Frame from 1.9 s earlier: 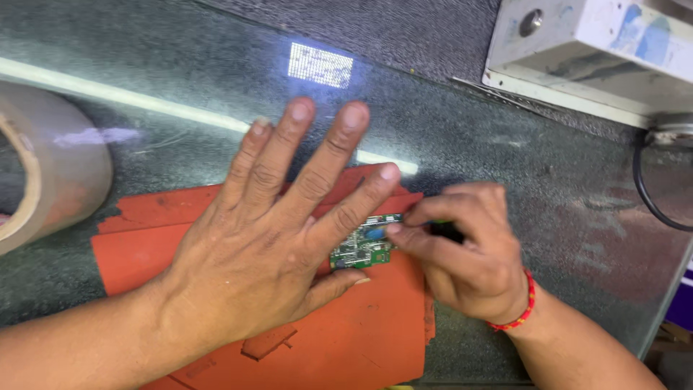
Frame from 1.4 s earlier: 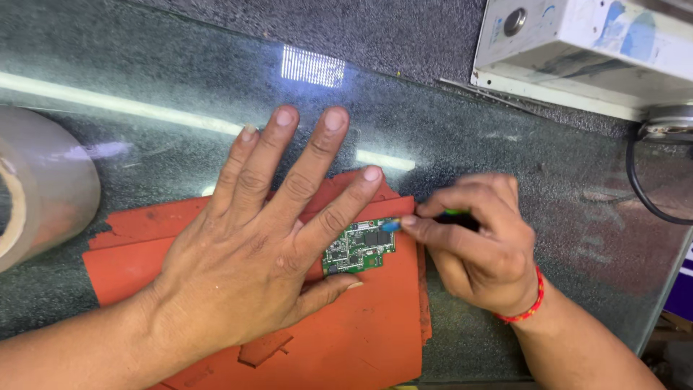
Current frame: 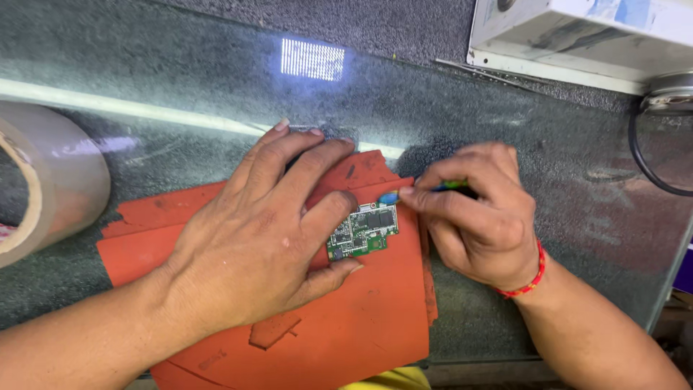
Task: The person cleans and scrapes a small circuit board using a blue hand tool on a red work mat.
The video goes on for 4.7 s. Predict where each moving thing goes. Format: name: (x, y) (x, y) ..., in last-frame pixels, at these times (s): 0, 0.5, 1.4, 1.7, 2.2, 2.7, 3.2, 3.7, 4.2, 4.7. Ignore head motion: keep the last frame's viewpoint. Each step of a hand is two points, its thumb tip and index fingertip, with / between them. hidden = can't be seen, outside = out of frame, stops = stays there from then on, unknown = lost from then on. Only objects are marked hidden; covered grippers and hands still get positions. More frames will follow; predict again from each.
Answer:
small green circuit board: (362, 231) (368, 224) (367, 226) (369, 217) (362, 229) (377, 222) (377, 222) (366, 226) (368, 224) (376, 222)
blue and green hand tool: (428, 191) (436, 199) (423, 198) (392, 228) (380, 214) (433, 183) (422, 195) (423, 197) (410, 211) (438, 207)
left hand: (352, 272)/(336, 211) (355, 265)/(348, 198) (348, 264)/(342, 202) (358, 259)/(349, 193) (354, 263)/(360, 167) (353, 274)/(354, 175) (351, 280)/(367, 193) (353, 267)/(359, 201) (349, 264)/(361, 201) (353, 266)/(364, 201)
right hand: (417, 203)/(407, 195) (427, 211)/(415, 208) (412, 212)/(404, 204) (386, 247)/(371, 231) (375, 237)/(361, 223) (414, 204)/(413, 197) (410, 205)/(396, 201) (410, 211)/(405, 204) (409, 237)/(395, 225) (425, 214)/(407, 218)

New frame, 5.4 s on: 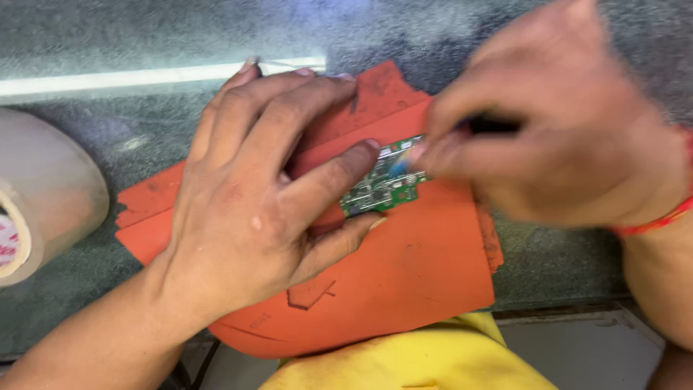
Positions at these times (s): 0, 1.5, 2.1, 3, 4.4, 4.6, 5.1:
small green circuit board: (383, 177) (377, 172) (385, 175) (376, 201) (375, 194) (385, 177) (371, 182)
blue and green hand tool: (460, 133) (420, 167) (471, 132) (470, 132) (383, 141) (437, 115) (383, 134)
left hand: (361, 235)/(357, 159) (368, 220)/(360, 145) (369, 227)/(357, 150) (354, 241)/(336, 173) (365, 218)/(365, 108) (359, 215)/(349, 102) (355, 216)/(350, 108)
right hand: (445, 160)/(449, 169) (415, 199)/(399, 188) (442, 160)/(429, 163) (457, 177)/(418, 191) (421, 156)/(378, 166) (437, 133)/(401, 141) (395, 158)/(360, 159)

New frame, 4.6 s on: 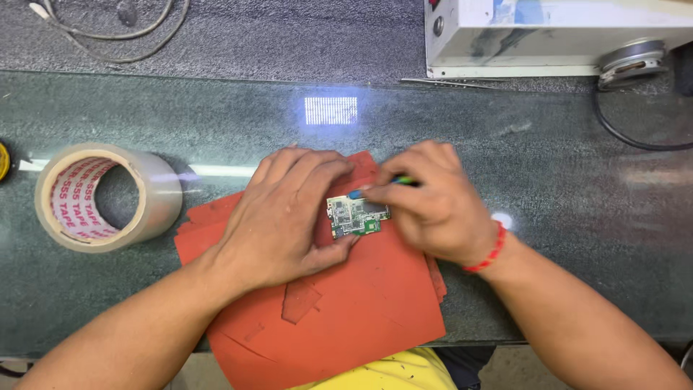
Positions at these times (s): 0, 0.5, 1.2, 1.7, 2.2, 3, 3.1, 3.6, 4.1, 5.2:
small green circuit board: (357, 213) (349, 218) (360, 215) (354, 209) (352, 213) (343, 219) (344, 220) (349, 213) stops
blue and green hand tool: (387, 184) (358, 192) (405, 182) (398, 181) (382, 201) (359, 202) (361, 195) (386, 193) (399, 182) (380, 209)
left hand: (341, 245)/(339, 169) (339, 246)/(340, 173) (340, 246)/(344, 202) (337, 240)/(341, 194) (335, 240)/(340, 190) (334, 246)/(333, 186) (335, 248)/(335, 185) (336, 247)/(332, 195) (336, 246)/(335, 202) (337, 243)/(330, 204)
right hand: (389, 197)/(367, 194) (365, 209)/(344, 203) (412, 205)/(393, 214) (403, 216)/(391, 225) (388, 215)/(371, 222) (366, 227)/(341, 229) (375, 203)/(348, 201) (394, 195)/(374, 198) (398, 191)/(383, 193) (397, 212)/(371, 216)

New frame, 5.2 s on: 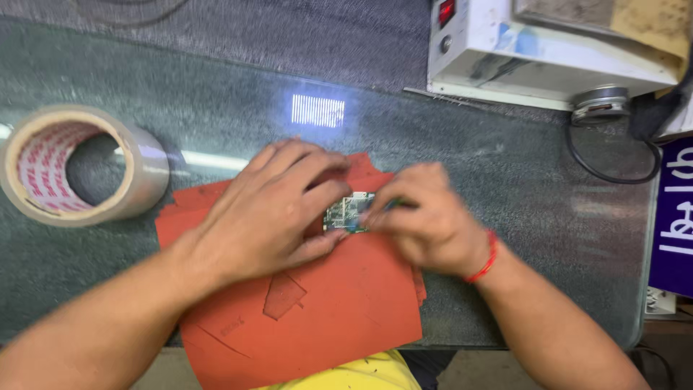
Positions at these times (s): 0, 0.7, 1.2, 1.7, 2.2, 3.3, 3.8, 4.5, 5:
small green circuit board: (351, 211) (337, 178) (337, 178) (346, 190) (354, 201) (348, 199) (354, 196) (352, 196) (345, 197)
blue and green hand tool: (382, 209) (379, 178) (365, 188) (377, 188) (389, 188) (377, 197) (394, 201) (386, 191) (361, 211)
left hand: (338, 239)/(337, 198) outside/(444, 375) outside (395, 287)/(400, 250) (335, 240)/(340, 173) (330, 232)/(341, 168) (329, 224)/(341, 175) (326, 226)/(342, 172) (324, 232)/(348, 163)
right hand: (397, 214)/(374, 216) (383, 192)/(358, 192) (366, 202)/(349, 203) (371, 216)/(360, 199) (395, 209)/(376, 210) (386, 203)/(362, 199) (406, 205)/(392, 205) (399, 208)/(374, 207) (372, 213)/(357, 211)

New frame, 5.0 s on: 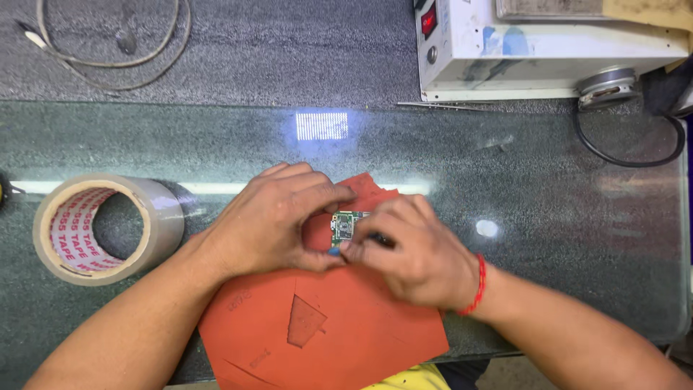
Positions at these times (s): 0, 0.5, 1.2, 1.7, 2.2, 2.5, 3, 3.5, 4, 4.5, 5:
small green circuit board: (352, 229) (360, 232) (370, 225) (358, 228) (352, 227) (360, 230) stops
blue and green hand tool: (368, 241) (409, 205) (409, 201) (365, 248) (364, 234) (393, 214) (392, 221) (387, 229) (393, 230) (396, 228) (398, 221)
left hand: (335, 264)/(349, 198) (335, 264)/(347, 205) (347, 265)/(351, 205) (343, 266)/(332, 201) (342, 262)/(333, 205) (349, 265)/(340, 205) stops
right hand: (379, 241)/(364, 241) (401, 222)/(377, 219) (404, 219)/(385, 212) (379, 251)/(358, 244) (377, 235)/(355, 232) (403, 228)/(383, 235) (404, 233)/(386, 239) (403, 236)/(390, 240) (405, 238)/(390, 240) (401, 233)/(387, 236) (401, 232)/(389, 233)

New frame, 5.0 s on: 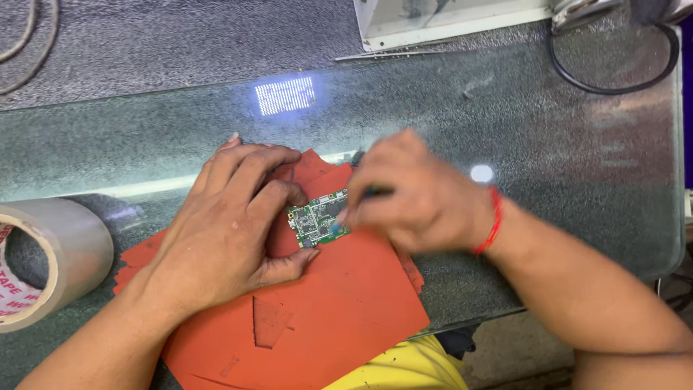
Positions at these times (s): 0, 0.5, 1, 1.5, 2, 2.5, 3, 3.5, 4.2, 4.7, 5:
small green circuit board: (322, 218) (321, 228) (311, 230) (299, 237) (314, 230) (315, 229) (317, 232) (318, 234) (311, 226) (314, 234) (312, 235)
blue and green hand tool: (362, 202) (377, 171) (335, 220) (319, 226) (344, 191) (359, 181) (371, 176) (380, 181) (345, 220) (367, 211) (361, 205)
left hand: (305, 255)/(293, 196) (315, 260)/(283, 205) (305, 261)/(278, 202) (311, 265)/(281, 197) (310, 267)/(277, 201) (308, 269)/(285, 204) (295, 271)/(298, 213) (294, 268)/(305, 213) (319, 276)/(278, 207) (312, 273)/(284, 203) (309, 276)/(281, 211)
right hand: (368, 214)/(354, 217) (373, 201)/(349, 206) (347, 235)/(321, 244) (346, 229)/(315, 230) (343, 209)/(316, 213) (354, 204)/(334, 215) (370, 199)/(350, 210) (377, 206)/(363, 215) (348, 229)/(327, 231) (387, 215)/(350, 221) (363, 227)/(343, 231)

